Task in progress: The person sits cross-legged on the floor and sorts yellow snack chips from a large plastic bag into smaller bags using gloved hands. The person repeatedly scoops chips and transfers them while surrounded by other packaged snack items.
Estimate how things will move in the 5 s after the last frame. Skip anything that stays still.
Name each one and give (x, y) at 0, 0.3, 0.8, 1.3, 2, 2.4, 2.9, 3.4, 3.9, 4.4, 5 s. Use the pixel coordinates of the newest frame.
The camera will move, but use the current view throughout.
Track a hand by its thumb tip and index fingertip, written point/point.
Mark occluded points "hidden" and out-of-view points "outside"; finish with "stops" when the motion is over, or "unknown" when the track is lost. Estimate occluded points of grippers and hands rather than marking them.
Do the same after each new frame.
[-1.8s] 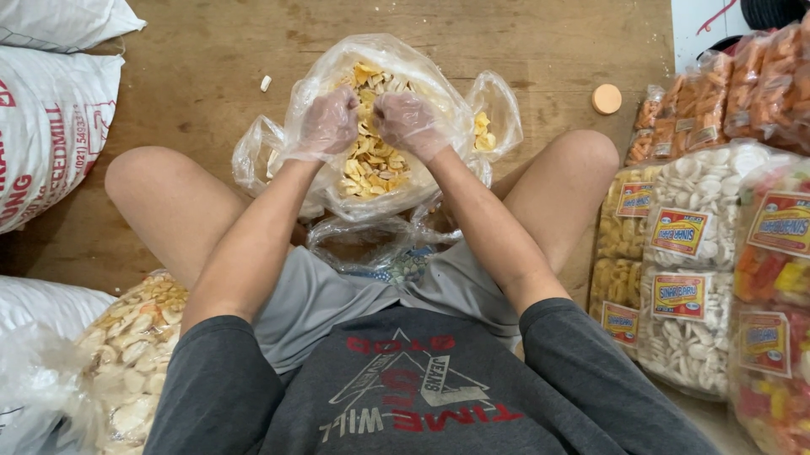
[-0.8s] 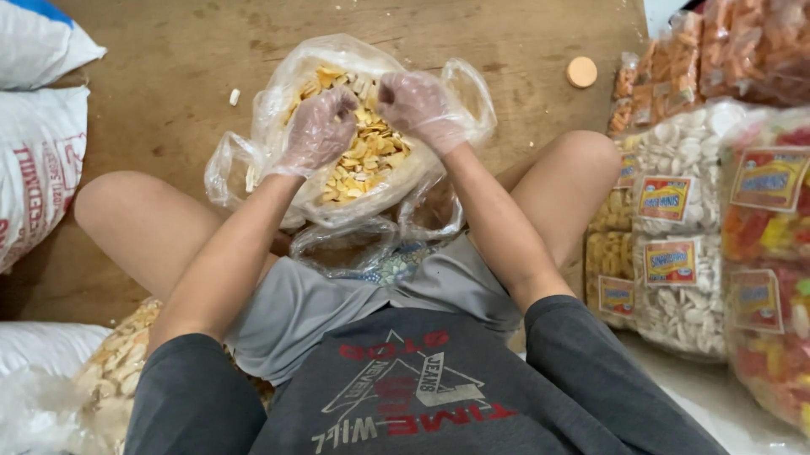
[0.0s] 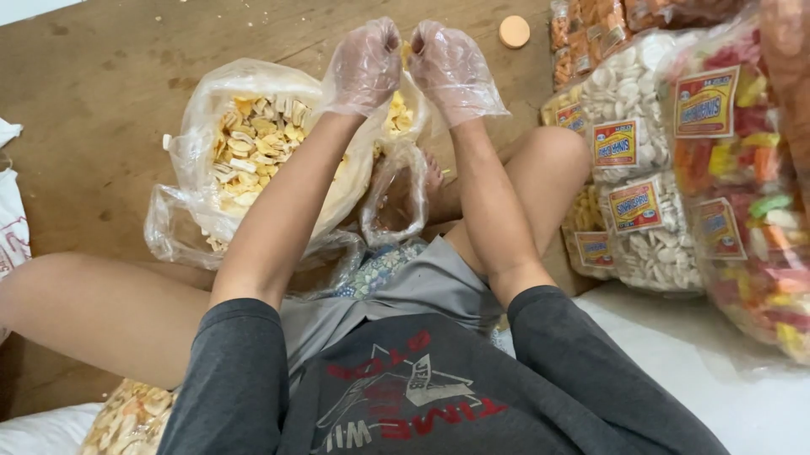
pale snack pieces: hidden hidden hidden hidden hidden hidden (231, 115) (159, 164) (158, 183) hidden hidden
left hand: (381, 48)/(391, 59) (390, 48)/(400, 53) (355, 45)/(364, 46) (255, 122)/(263, 120) (249, 147)/(255, 155) (237, 143)/(241, 150) (234, 115)/(232, 133) (152, 153)/(165, 162) (141, 166)/(154, 174) (151, 168)/(164, 175) (248, 152)/(247, 163)
right hand: (418, 52)/(421, 55) (423, 48)/(427, 55) (395, 53)/(402, 51) (290, 95)/(294, 110) (299, 121)/(299, 126) (277, 114)/(270, 120) (235, 117)/(227, 104) (153, 160)/(146, 150) (153, 195)/(145, 188) (188, 124)/(181, 118) (245, 162)/(250, 161)

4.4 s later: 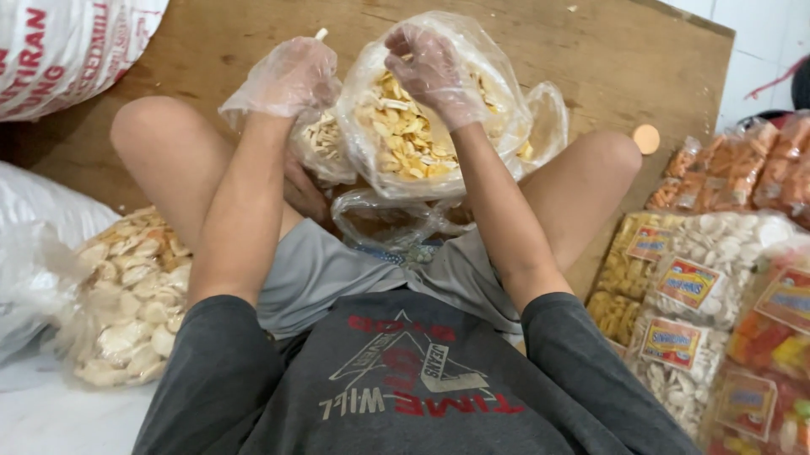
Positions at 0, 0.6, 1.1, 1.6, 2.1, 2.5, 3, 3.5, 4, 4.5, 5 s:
left hand: (324, 69)/(327, 81) (392, 105)/(384, 113) (383, 99)/(391, 97) (394, 84)/(399, 103) (355, 71)/(353, 86) (300, 66)/(300, 80) (293, 71)/(292, 81) (298, 77)/(295, 82) (376, 91)/(375, 95) (406, 110)/(408, 116) (412, 130)/(408, 136)
right hand: (390, 57)/(387, 49) (395, 114)/(397, 116) (413, 91)/(414, 101) (430, 84)/(431, 86) (394, 81)/(397, 83) (346, 94)/(342, 95) (321, 118)/(323, 113) (320, 118)/(326, 105) (406, 97)/(413, 91) (451, 137)/(445, 124) (442, 131)/(437, 124)

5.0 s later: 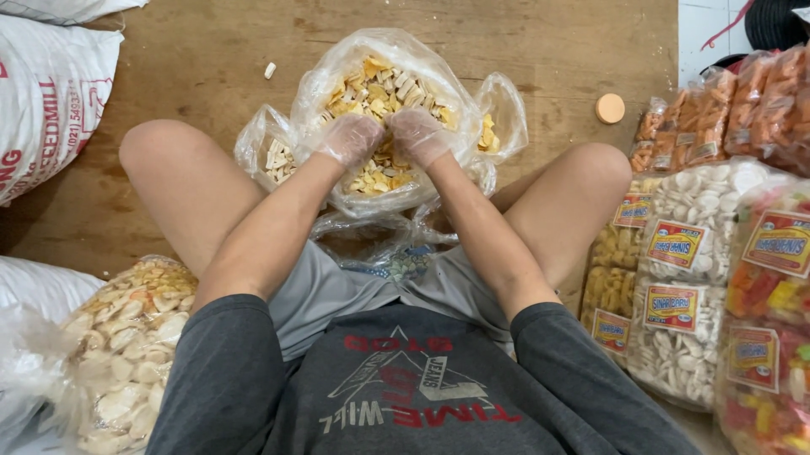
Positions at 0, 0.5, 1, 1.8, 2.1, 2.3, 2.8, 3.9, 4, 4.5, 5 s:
left hand: (368, 146)/(367, 152) (371, 143)/(372, 143) (364, 109)/(357, 123) (277, 128)/(259, 125) (265, 138)/(251, 124) (264, 141)/(249, 127) (277, 135)/(263, 119) (371, 111)/(357, 89) (365, 122)/(365, 104) (370, 117)/(363, 106) (370, 118)/(373, 126)
right hand: (401, 140)/(396, 135) (397, 142)/(398, 142) (405, 121)/(391, 128) (297, 131)/(296, 125) (266, 144)/(266, 139) (261, 148)/(263, 144) (290, 123)/(289, 120) (403, 127)/(386, 102) (411, 126)/(385, 85) (404, 113)/(392, 91) (401, 120)/(401, 116)

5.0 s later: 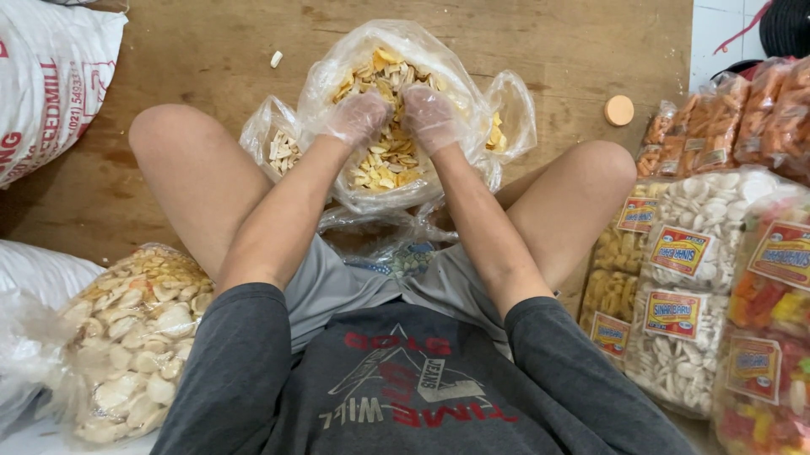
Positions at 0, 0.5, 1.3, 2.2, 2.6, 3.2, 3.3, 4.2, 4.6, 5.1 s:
pale snack pieces: hidden hidden (388, 79) (262, 118) (251, 134) hidden hidden hidden hidden hidden
left hand: (381, 109)/(383, 118) (372, 111)/(373, 118) (371, 89)/(373, 102) (251, 120)/(258, 120) (241, 149)/(249, 132) (297, 123)/(295, 116) (312, 117)/(315, 118) (372, 105)/(361, 91) (376, 103)/(364, 112) (366, 132)/(374, 128)
right hand: (410, 112)/(410, 108) (415, 94)/(415, 91) (402, 93)/(398, 92) (271, 124)/(280, 126) (252, 143)/(262, 146) (340, 104)/(341, 106) (360, 104)/(357, 107) (417, 122)/(406, 119) (404, 126)/(403, 130) (407, 123)/(409, 133)

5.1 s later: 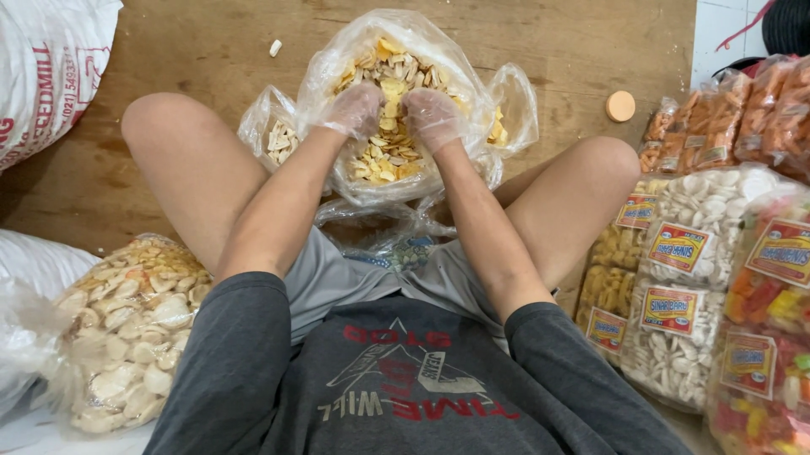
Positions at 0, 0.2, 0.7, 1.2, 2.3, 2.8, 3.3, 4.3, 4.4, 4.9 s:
pale snack pieces: hidden hidden hidden hidden (392, 88) (302, 99) (269, 116) hidden hidden hidden
left hand: (373, 118)/(381, 114) (383, 99)/(385, 112) (378, 90)/(382, 97) (375, 123)/(375, 124) (368, 108)/(378, 111) (286, 99)/(286, 98) (248, 134)/(256, 122) (316, 98)/(314, 97) (332, 103)/(334, 97) (346, 93)/(342, 110)
right hand: (413, 111)/(415, 121) (417, 111)/(419, 119) (409, 107)/(407, 117) (407, 115)/(408, 116) (395, 101)/(398, 105) (313, 104)/(326, 104) (274, 121)/(284, 123) (344, 82)/(343, 82) (359, 82)/(358, 81) (371, 112)/(367, 119)

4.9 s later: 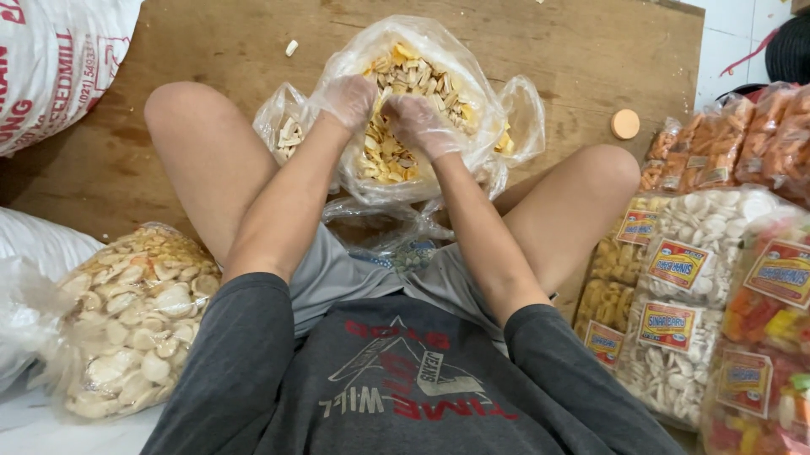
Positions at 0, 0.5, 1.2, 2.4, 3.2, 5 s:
left hand: (363, 95)/(358, 111) (360, 104)/(361, 112) (364, 109)/(364, 115) (360, 104)/(363, 107) (341, 82)/(339, 104) (352, 112)/(355, 124)
right hand: (387, 114)/(383, 120) (372, 121)/(373, 113) (363, 124)/(370, 121) (364, 99)/(371, 104) (374, 86)/(366, 93) (389, 108)/(377, 113)

